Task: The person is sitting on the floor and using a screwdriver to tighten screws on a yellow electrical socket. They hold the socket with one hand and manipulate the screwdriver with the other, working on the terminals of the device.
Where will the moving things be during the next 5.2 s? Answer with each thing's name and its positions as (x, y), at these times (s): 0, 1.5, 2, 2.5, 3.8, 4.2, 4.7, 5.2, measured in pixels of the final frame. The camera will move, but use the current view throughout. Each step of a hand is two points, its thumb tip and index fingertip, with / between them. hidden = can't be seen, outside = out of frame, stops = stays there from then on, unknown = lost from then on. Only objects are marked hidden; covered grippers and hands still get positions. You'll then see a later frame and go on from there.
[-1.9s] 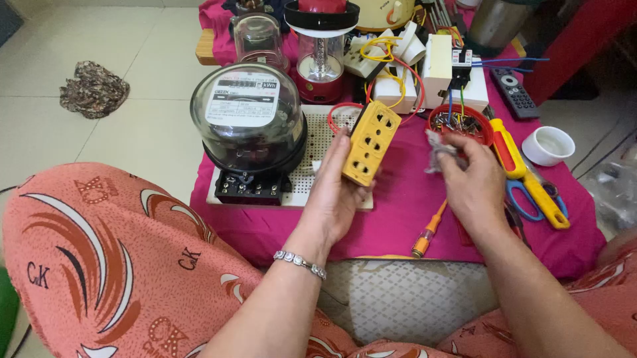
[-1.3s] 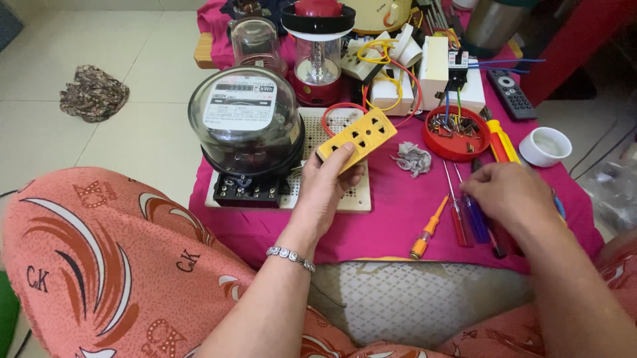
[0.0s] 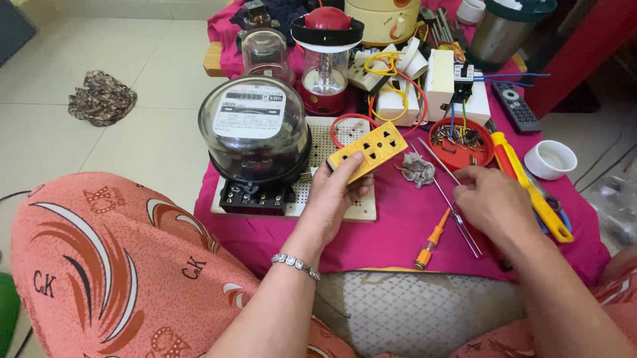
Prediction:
blue-handled screwdriver: (468, 193) (422, 226) (419, 231) (416, 225) stops
left hand: (356, 157)/(359, 159) (339, 143)/(338, 141) (333, 147)/(336, 141) (329, 146)/(343, 141) (325, 144)/(344, 145) (324, 143)/(342, 144) (330, 144)/(344, 141) (331, 147)/(343, 139)
right hand: (462, 191)/(459, 183) (427, 246)/(409, 215) (435, 247)/(413, 222) (422, 250)/(403, 209) (428, 239)/(408, 203) (432, 243)/(409, 206) (430, 244)/(404, 209) (431, 244)/(401, 209)

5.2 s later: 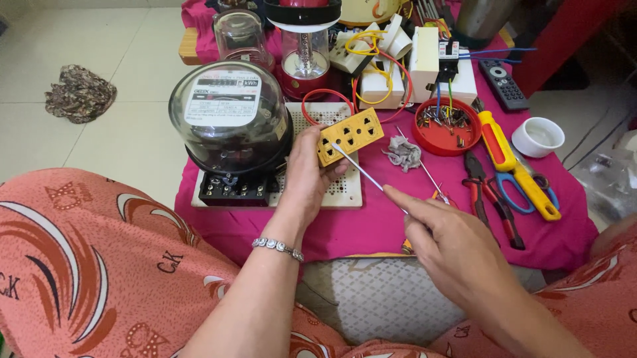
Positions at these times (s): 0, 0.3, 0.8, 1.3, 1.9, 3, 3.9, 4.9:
yellow electrical socket strip: (349, 136) (347, 135) (350, 138) (348, 137) (352, 140) (352, 141) (353, 137) (363, 160)
blue-handled screwdriver: (404, 210) (402, 212) (404, 210) (401, 212) (404, 208) (405, 210) (412, 213) (407, 171)
left hand: (314, 132)/(327, 124) (311, 131)/(327, 123) (314, 132)/(329, 126) (313, 133)/(329, 128) (315, 133)/(330, 130) (317, 134)/(332, 130) (315, 132)/(332, 133) (361, 163)/(356, 143)
right hand: (417, 228)/(387, 194) (416, 230)/(389, 195) (416, 227)/(389, 192) (414, 230)/(388, 195) (418, 226)/(389, 192) (418, 230)/(391, 196) (419, 225)/(396, 184) (379, 150)/(365, 132)

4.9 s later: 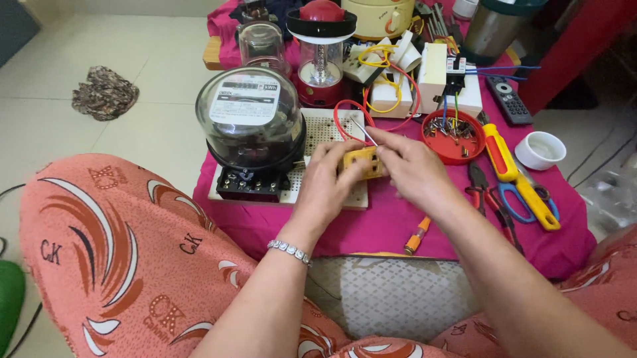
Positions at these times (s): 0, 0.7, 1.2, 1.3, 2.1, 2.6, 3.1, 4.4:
blue-handled screwdriver: (410, 175) (420, 219) (449, 235) stops
left hand: (366, 165)/(363, 146) (364, 183)/(349, 151) (360, 180)/(347, 155) (361, 180)/(347, 155) (359, 181)/(347, 155) (359, 180)/(347, 155) stops
right hand: (384, 154)/(371, 137) (383, 192)/(362, 173) (377, 196)/(357, 184) (376, 194)/(356, 184) stops

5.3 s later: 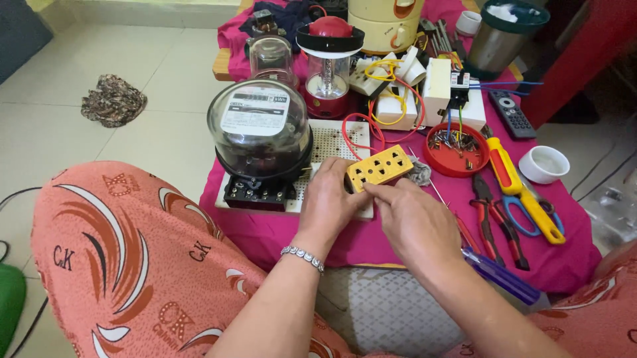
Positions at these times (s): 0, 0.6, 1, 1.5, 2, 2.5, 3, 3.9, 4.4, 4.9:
blue-handled screwdriver: (459, 248) (458, 244) (460, 242) (457, 241) (460, 242) (461, 245) (459, 243) (458, 242) (449, 227) (448, 225)
right hand: (383, 203)/(364, 195) (381, 202)/(364, 198) (382, 200)/(364, 197) (381, 198)/(362, 195) (382, 200)/(365, 199) (383, 203)/(365, 200) (383, 201)/(365, 197) (382, 201)/(363, 196) (376, 187)/(358, 182) (376, 186)/(358, 180)

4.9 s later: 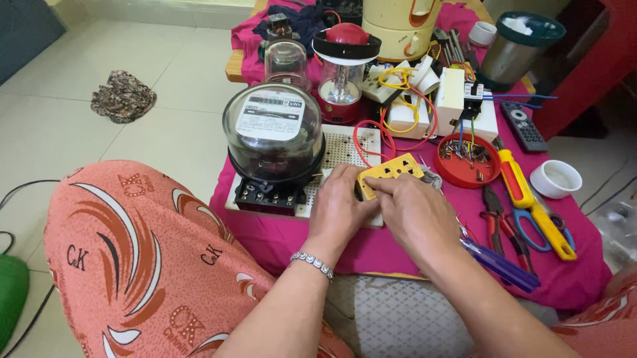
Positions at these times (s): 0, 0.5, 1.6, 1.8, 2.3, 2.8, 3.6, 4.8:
blue-handled screwdriver: (458, 238) (457, 241) (479, 248) (474, 249) (499, 252) (488, 255) stops
left hand: (375, 200)/(365, 176) (375, 202)/(367, 175) (378, 204)/(373, 167) (377, 203)/(371, 166) (381, 202)/(370, 169) (381, 203)/(380, 164) (387, 203)/(377, 169) (387, 201)/(374, 172)
right hand: (385, 195)/(367, 188) (386, 199)/(366, 191) (409, 210)/(396, 200) (402, 213)/(390, 204) (430, 205)/(422, 196) (420, 206)/(406, 193) (411, 209)/(396, 203) (414, 204)/(398, 197)

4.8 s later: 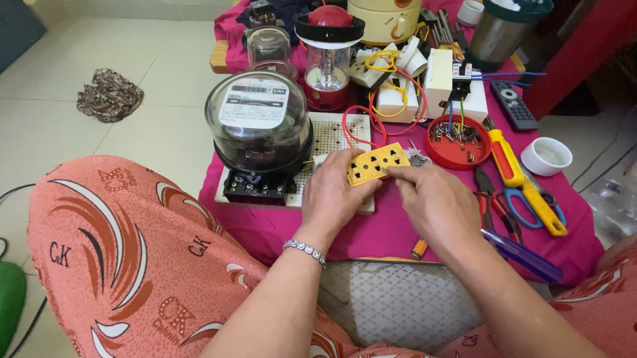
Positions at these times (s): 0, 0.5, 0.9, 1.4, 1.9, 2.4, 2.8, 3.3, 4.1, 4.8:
yellow electrical socket strip: (377, 164) (377, 165) (376, 164) (378, 163) (381, 165) (385, 165) (389, 164) (372, 171) (357, 167) (360, 159)
blue-handled screwdriver: (476, 229) (481, 230) (484, 226) (485, 229) (444, 228) (439, 236) (441, 237) (436, 238) stops
left hand: (377, 184)/(363, 156) (376, 185)/(367, 151) (377, 185)/(367, 153) (379, 183)/(366, 151) (385, 184)/(369, 152) (393, 187)/(377, 148) (393, 178)/(378, 152) (396, 179)/(357, 139) (362, 147)/(341, 149) (360, 140)/(337, 126)
right hand: (403, 186)/(388, 179) (407, 188)/(392, 182) (407, 188)/(393, 184) (408, 188)/(396, 181) (407, 173)/(407, 169) (411, 167)/(405, 174) (411, 164)/(410, 164) (406, 170)/(395, 171) (396, 170)/(384, 167) (402, 176)/(398, 168)

